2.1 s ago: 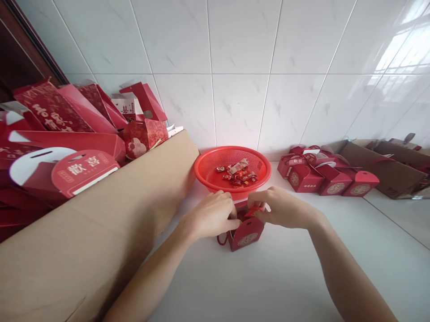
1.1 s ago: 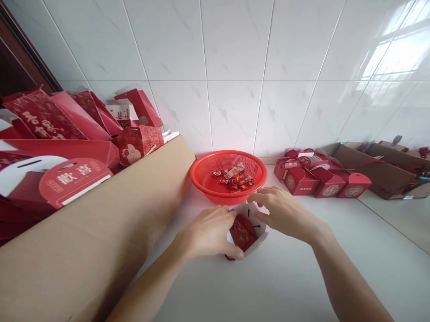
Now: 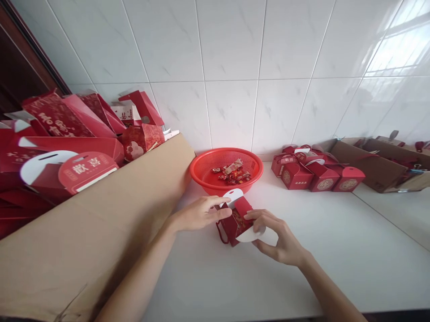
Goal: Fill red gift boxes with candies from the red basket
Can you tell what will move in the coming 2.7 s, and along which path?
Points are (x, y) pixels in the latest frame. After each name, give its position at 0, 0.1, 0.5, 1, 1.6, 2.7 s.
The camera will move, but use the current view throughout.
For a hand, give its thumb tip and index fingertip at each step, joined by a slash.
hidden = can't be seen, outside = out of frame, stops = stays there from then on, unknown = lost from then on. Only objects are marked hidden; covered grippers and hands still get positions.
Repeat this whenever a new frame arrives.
left hand: (230, 210)/(234, 199) (228, 208)/(234, 201) (233, 212)/(235, 189) (239, 219)/(238, 212) (233, 213)/(232, 199) (239, 169)/(252, 168)
right hand: (256, 240)/(256, 236) (254, 236)/(254, 231) (252, 215)/(250, 208) (253, 205)/(250, 197) (250, 198)/(248, 191) (237, 193)/(234, 181)

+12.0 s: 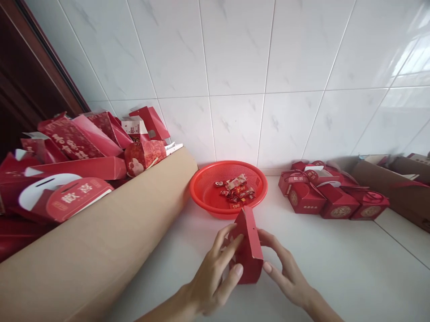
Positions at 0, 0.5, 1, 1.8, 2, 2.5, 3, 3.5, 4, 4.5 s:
red gift box with oval window: (247, 248) (245, 247) (241, 249) (238, 255) (238, 254) (237, 254) (235, 244) stops
orange-red candy with gold lettering: hidden hidden hidden hidden hidden (242, 180) (244, 173) (235, 173) (234, 171) (249, 171)
left hand: (238, 264)/(249, 234) (235, 226)/(242, 213) (232, 222)/(219, 236) (235, 194)/(246, 187) (232, 196)/(240, 182) (241, 183)/(241, 183) (245, 175)/(246, 174) (231, 178)/(231, 167) (228, 174)/(227, 164) (225, 162)/(229, 162)
right hand: (262, 263)/(255, 232) (261, 247)/(247, 246) (263, 231)/(252, 233) (260, 239)/(248, 239) (258, 246)/(251, 240) (260, 242)/(254, 236) (247, 170)/(246, 171) (243, 167)/(246, 173) (243, 170)/(247, 167) (242, 170)/(244, 172)

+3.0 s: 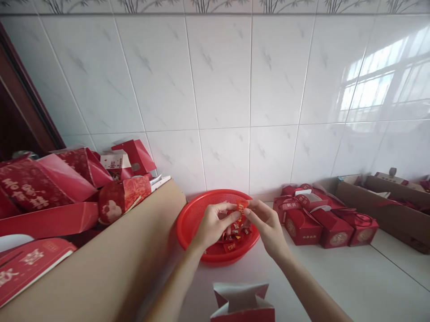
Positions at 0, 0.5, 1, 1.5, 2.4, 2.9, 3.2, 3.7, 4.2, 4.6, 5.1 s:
orange-red candy with gold lettering: (242, 208) (231, 209) (230, 206) (246, 205) (255, 202) (249, 214) (248, 218) (257, 216) (260, 216) (263, 215) (257, 217)
red and white wrapped candy: hidden hidden hidden hidden (218, 211) (232, 212) (237, 211) (247, 206) (250, 203) (254, 204) (252, 210)
left hand: (243, 211)/(243, 208) (227, 215)/(227, 201) (224, 211)/(222, 197) (220, 195)/(223, 194) (226, 215)/(224, 214) (236, 209)/(232, 207) (238, 200)/(237, 207) (218, 244)/(227, 234) (227, 239)/(235, 220) (232, 230)/(234, 220) (236, 210)/(234, 202)
right hand: (244, 206)/(244, 206) (240, 202)/(243, 207) (240, 206)/(244, 201) (240, 206)/(241, 206) (250, 199)/(250, 202) (244, 204)/(246, 208) (239, 210)/(244, 209) (248, 207)/(254, 206) (249, 201)/(251, 201) (252, 202)/(256, 201) (245, 208)/(248, 208)

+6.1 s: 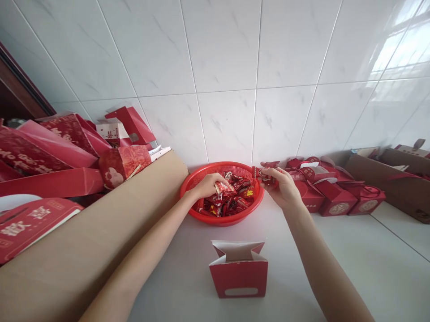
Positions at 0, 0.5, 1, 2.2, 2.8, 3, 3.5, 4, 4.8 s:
red and white wrapped candy: (263, 176) (259, 179) (248, 182) (239, 192) (237, 190) (236, 189) (237, 190) (236, 189) hidden
square red snack packet with gold edges: (224, 188) (223, 183) (223, 180) (218, 192) (216, 194) (214, 195) (213, 194) (216, 190) (232, 181)
left hand: (217, 189)/(230, 188) (227, 185)/(232, 177) (231, 185)/(224, 168) (222, 182)/(223, 183) (221, 184)/(222, 182) (219, 183)/(219, 184) (219, 184)/(219, 184) (220, 180)/(222, 178) (212, 186)/(214, 196)
right hand: (261, 169)/(263, 165) (249, 177)/(253, 173) (241, 185)/(241, 177) (235, 184)/(235, 183) (228, 193)/(227, 184) (227, 193)/(228, 185) (229, 194)/(235, 195) (228, 183)/(229, 184) (234, 183)/(240, 180)

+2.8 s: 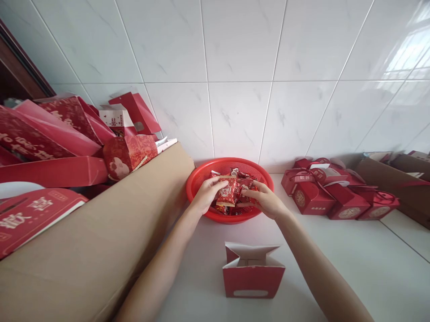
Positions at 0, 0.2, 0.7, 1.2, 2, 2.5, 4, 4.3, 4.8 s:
red gift box with oval window: (253, 272) (253, 272) (253, 272) (253, 272) (253, 272) (251, 266) (243, 232) (242, 236) (242, 236)
orange-red candy with gold lettering: hidden hidden hidden hidden hidden (283, 179) (270, 207) (259, 220) (260, 215)
red and white wrapped candy: (249, 188) (248, 187) (248, 189) (248, 187) hidden hidden (254, 204) (245, 221) hidden
square red snack packet with gold edges: (226, 191) (224, 192) (224, 191) (228, 187) (247, 179) (263, 175) hidden hidden hidden
left hand: (232, 181)/(232, 179) (231, 180)/(229, 181) (231, 181)/(229, 181) (233, 177)/(233, 175) (228, 184)/(229, 194) (244, 242)/(239, 251) (237, 245)/(240, 217) (236, 249)/(240, 223) (238, 247)/(239, 217)
right hand: (240, 191)/(238, 181) (238, 191)/(238, 183) (240, 192)/(245, 193) (241, 181)/(240, 181) (250, 182)/(253, 178) (265, 178)/(271, 170) (249, 211)/(245, 208) (245, 228)/(240, 223) (242, 226)/(235, 216)

